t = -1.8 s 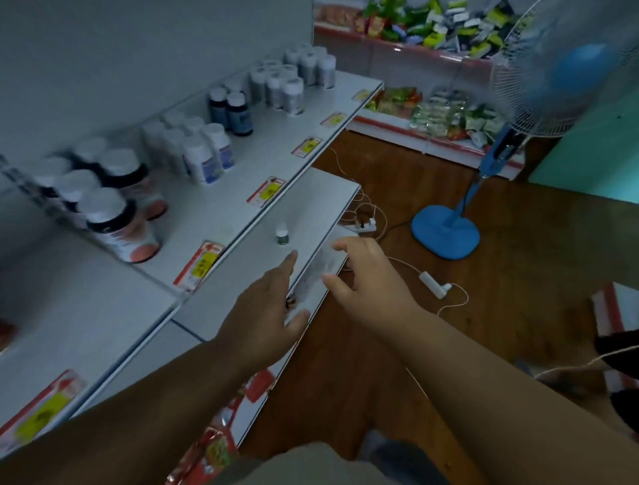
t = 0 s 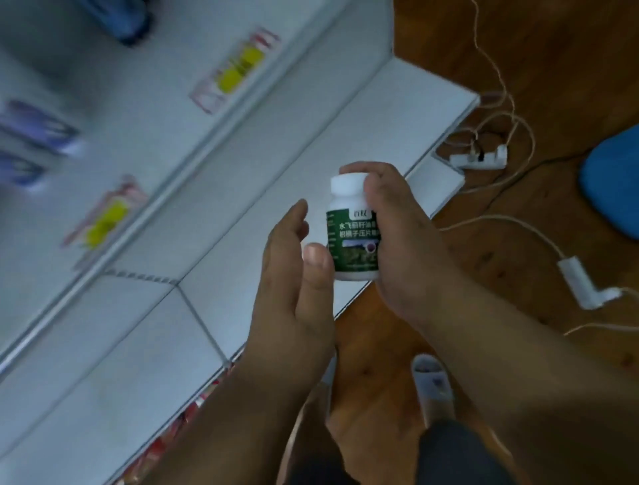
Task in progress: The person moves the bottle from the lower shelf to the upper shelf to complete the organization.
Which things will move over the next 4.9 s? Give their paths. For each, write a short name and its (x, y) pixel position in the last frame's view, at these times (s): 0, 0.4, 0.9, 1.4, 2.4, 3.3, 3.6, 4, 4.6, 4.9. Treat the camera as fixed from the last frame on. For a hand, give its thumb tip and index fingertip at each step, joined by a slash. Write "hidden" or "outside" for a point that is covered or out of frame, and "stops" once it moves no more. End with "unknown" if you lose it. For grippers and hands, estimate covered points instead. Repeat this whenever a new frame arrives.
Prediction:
white pill bottle with green label: (352, 228) hidden hidden hidden outside outside outside outside outside outside

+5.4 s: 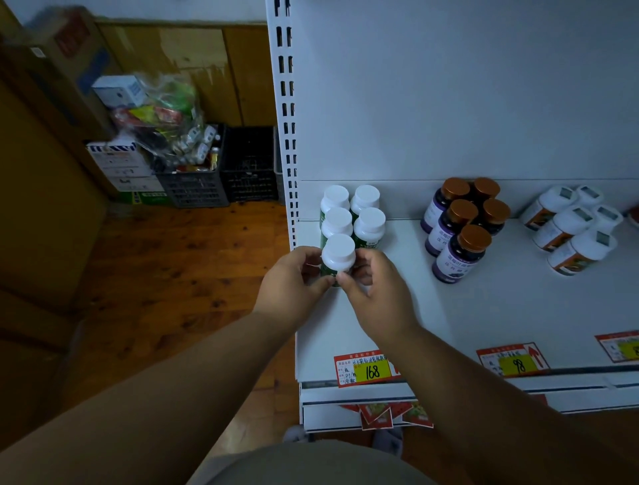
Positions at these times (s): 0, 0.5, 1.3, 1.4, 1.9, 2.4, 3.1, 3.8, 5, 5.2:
left hand: (335, 279)/(324, 253) (387, 308)/(380, 283) (462, 247)/(441, 229) (453, 224)/(437, 212) (447, 213)/(437, 203) (448, 214)/(437, 203) (465, 270)/(451, 253) (522, 306)/(513, 285) (572, 210)/(558, 210) (569, 210)/(558, 213)
right hand: (340, 273)/(349, 255) (403, 275)/(405, 259) (516, 243)/(512, 236) (517, 223)/(514, 214) (505, 197)/(481, 191) (506, 199)/(486, 193) (471, 264)/(479, 243) (523, 286)/(522, 264) (624, 201)/(580, 195) (606, 205)/(581, 197)

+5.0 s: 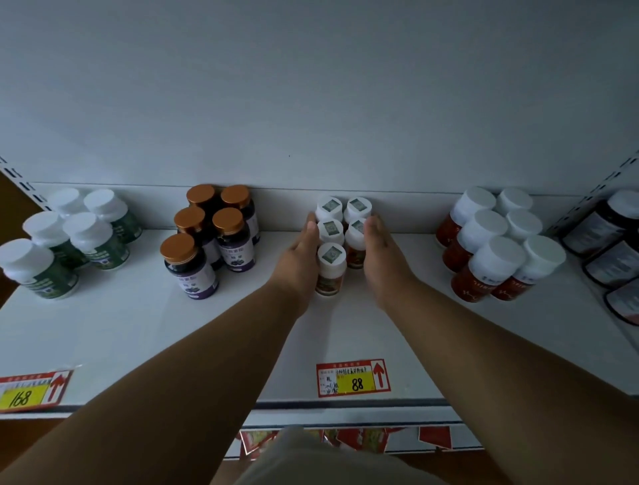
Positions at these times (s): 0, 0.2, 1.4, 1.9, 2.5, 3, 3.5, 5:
left hand: (316, 223)/(328, 223) (316, 222)/(330, 227) (321, 293)/(308, 279) (423, 336)/(415, 312) (489, 268)/(465, 251) (469, 222)/(487, 230) (478, 223)/(469, 229) (525, 343)/(488, 292)
right hand: (364, 214)/(360, 209) (365, 219)/(356, 210) (334, 286)/(348, 270) (442, 316)/(452, 298) (577, 271)/(556, 269) (553, 210)/(498, 216) (554, 210)/(499, 217) (560, 316)/(576, 261)

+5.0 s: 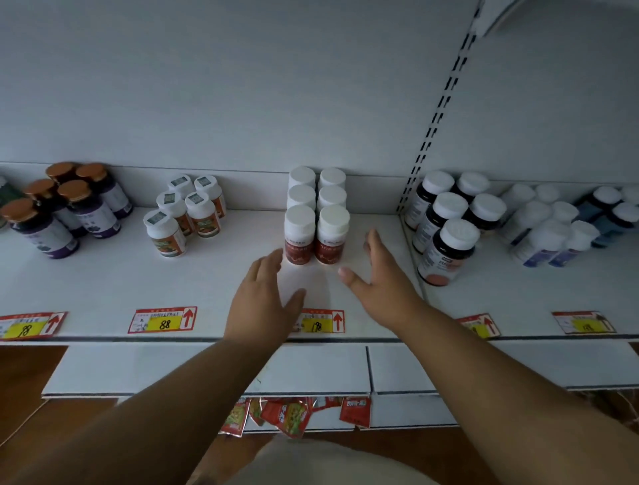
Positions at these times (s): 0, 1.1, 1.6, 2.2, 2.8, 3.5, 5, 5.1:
left hand: (305, 290)/(281, 248) (437, 212)/(413, 215) (426, 201)/(435, 209) (407, 219)/(407, 212) (449, 274)/(430, 246) (551, 286)/(536, 269) (537, 259)/(520, 234) (539, 261)/(523, 234)
right hand: (337, 269)/(371, 227) (504, 219)/(492, 218) (485, 190)/(467, 185) (496, 204)/(486, 206) (451, 268)/(464, 246) (567, 270)/(570, 261) (566, 254)/(569, 232) (556, 256)/(563, 232)

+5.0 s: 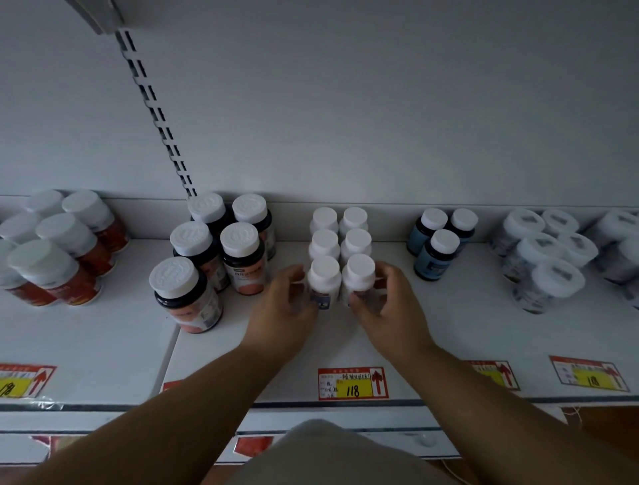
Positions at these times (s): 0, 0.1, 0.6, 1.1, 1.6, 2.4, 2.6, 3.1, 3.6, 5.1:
left hand: (316, 301)/(306, 269) (323, 302)/(313, 267) (330, 303)/(304, 262) (345, 300)/(318, 255) (351, 268)/(332, 232) (350, 340)/(294, 283) (367, 361)/(323, 296) (450, 349)/(411, 287) (460, 266)/(434, 235) (526, 357)/(493, 294)
right hand: (346, 295)/(367, 266) (344, 296)/(361, 266) (342, 297)/(368, 263) (336, 296)/(361, 249) (332, 270)/(348, 236) (368, 320)/(385, 263) (380, 326)/(397, 271) (456, 318)/(468, 272) (467, 258)/(457, 239) (531, 327)/(529, 301)

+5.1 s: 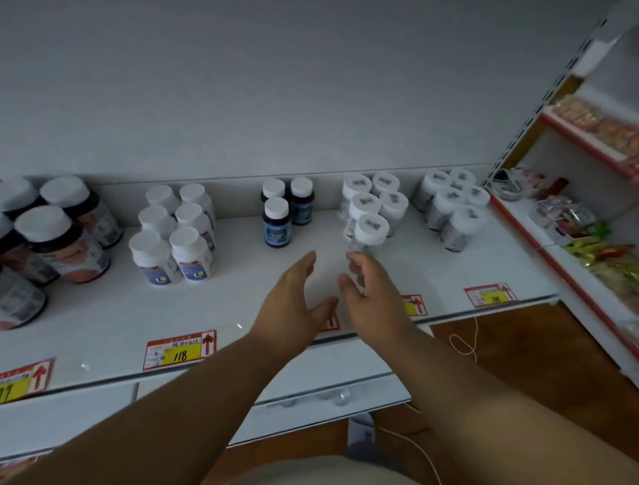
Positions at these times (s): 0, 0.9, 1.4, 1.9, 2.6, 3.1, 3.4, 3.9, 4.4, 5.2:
left hand: (334, 297)/(311, 249) (352, 193)/(346, 191) (355, 199)/(353, 187) (351, 244)/(344, 223) (377, 251)/(362, 233) (357, 270)/(345, 247) (398, 286)/(387, 264) (444, 265)/(439, 250) (441, 204)/(423, 196) (441, 190)/(426, 189)
right hand: (340, 272)/(345, 251) (415, 175)/(395, 183) (396, 188)/(386, 190) (409, 227)/(411, 223) (375, 250)/(385, 234) (386, 263)/(391, 240) (410, 266)/(417, 249) (471, 258)/(478, 249) (488, 197)/(483, 194) (471, 188)/(459, 178)

